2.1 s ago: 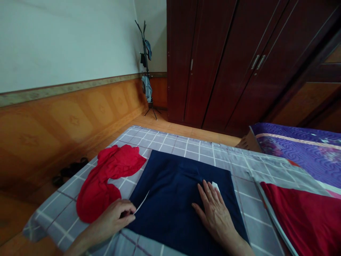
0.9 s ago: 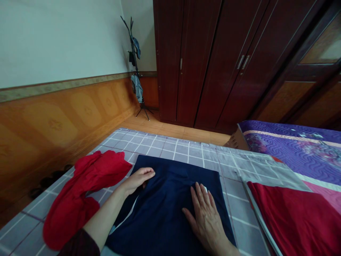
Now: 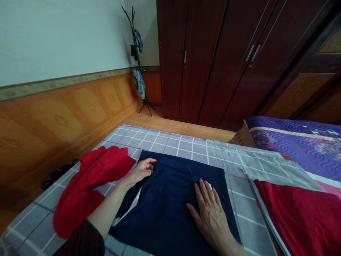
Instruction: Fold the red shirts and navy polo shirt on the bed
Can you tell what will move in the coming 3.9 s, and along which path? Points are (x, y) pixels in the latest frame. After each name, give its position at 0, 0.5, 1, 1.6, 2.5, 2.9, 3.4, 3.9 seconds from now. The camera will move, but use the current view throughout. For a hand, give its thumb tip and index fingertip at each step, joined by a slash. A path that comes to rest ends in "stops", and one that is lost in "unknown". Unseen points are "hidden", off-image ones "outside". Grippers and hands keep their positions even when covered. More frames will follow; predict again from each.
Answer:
navy polo shirt: (174, 201) (174, 204) (174, 208) (173, 206) (175, 208) (179, 210) (176, 207) (173, 205)
left hand: (155, 174)/(158, 162) (152, 171)/(154, 164) (154, 167)/(154, 167) (157, 169)/(157, 167) (156, 171)/(159, 165) (172, 197)/(179, 181) (172, 197)/(176, 177) (151, 171)/(151, 158)
right hand: (188, 204)/(195, 185) (188, 203)/(197, 185) (201, 195)/(207, 184) (208, 190)/(207, 197) (211, 195)/(203, 184) (206, 191)/(203, 179) (194, 166)/(194, 166) (184, 204)/(189, 184)

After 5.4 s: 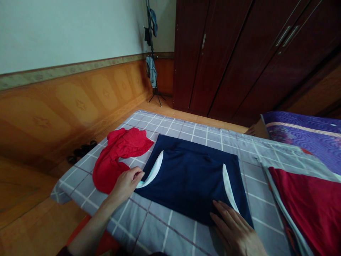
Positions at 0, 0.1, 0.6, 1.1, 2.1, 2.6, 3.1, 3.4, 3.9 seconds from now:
left hand: (143, 172)/(143, 178) (142, 174)/(142, 177) (144, 184)/(140, 187) (142, 186)/(138, 189) (175, 195)/(182, 196) (188, 196)/(195, 172) (191, 178)/(194, 159) (190, 177)/(194, 159) (174, 173)/(178, 155)
right hand: (222, 228)/(210, 216) (226, 233)/(216, 217) (252, 236)/(250, 231) (255, 240)/(256, 245) (211, 216)/(205, 200) (205, 203)/(210, 182) (208, 183)/(218, 169) (221, 188)/(232, 175) (237, 210)/(247, 217)

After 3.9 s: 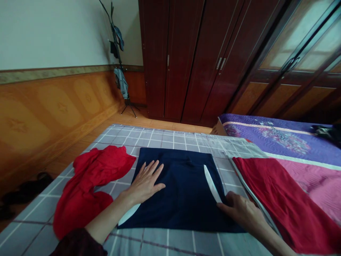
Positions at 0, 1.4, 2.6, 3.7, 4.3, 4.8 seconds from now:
navy polo shirt: (178, 190) hidden (172, 185) (151, 182) (150, 185) (154, 185)
left hand: (163, 185)/(164, 166) (129, 159)/(131, 157) (130, 161)/(132, 158) (136, 173)/(139, 163) (134, 166)/(136, 162) (145, 153)/(145, 152)

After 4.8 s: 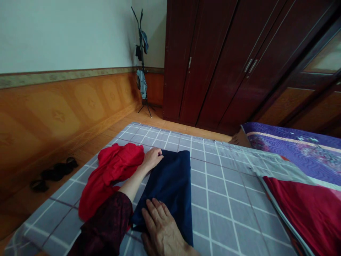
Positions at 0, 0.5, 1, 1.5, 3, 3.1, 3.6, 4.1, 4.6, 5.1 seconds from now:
navy polo shirt: (169, 191) (170, 189) (169, 189) (171, 192) (168, 190) (169, 191) (174, 192) (175, 195) (171, 193) (173, 193)
left hand: (162, 156)/(161, 154) (165, 154)/(166, 149) (163, 155)/(166, 154) (188, 182)/(192, 167) (161, 149)/(159, 149) (162, 150)/(161, 148) (175, 168)/(175, 156) (178, 215)/(177, 184) (180, 221)/(177, 184) (170, 204)/(166, 180)
right hand: (146, 237)/(141, 211) (142, 229)/(144, 205) (142, 234)/(142, 206) (141, 234)/(142, 206) (145, 233)/(137, 220) (146, 235)/(137, 220) (141, 243)/(138, 219) (167, 187)/(164, 171) (183, 159)/(185, 151) (178, 196)/(178, 175)

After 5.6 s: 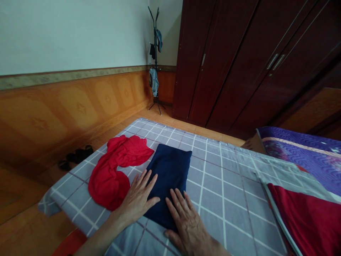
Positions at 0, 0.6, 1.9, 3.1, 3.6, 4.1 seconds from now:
navy polo shirt: (167, 182) (164, 184) (208, 217) (198, 211) (200, 215) (195, 211)
left hand: (157, 198)/(158, 176) (142, 185)/(143, 173) (182, 205)/(187, 192) (197, 190)/(200, 172) (175, 171)/(173, 168) (176, 170)/(174, 171)
right hand: (167, 235)/(164, 200) (183, 220)/(186, 220) (250, 216)/(251, 219) (207, 219)/(218, 200) (241, 244)/(254, 248) (232, 243)/(241, 255)

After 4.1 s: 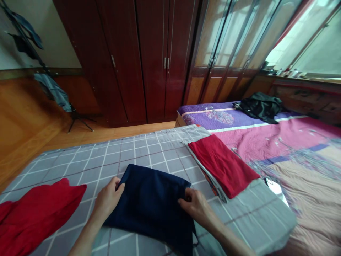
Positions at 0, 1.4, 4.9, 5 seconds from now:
navy polo shirt: (152, 204) (225, 162) hidden hidden
crumpled red shirt: (35, 213) hidden outside outside
left hand: (123, 182)/(121, 186) (207, 134)/(206, 130) (80, 189)/(88, 187) (100, 190)/(107, 188)
right hand: (181, 200)/(187, 202) (250, 178)/(250, 176) unknown

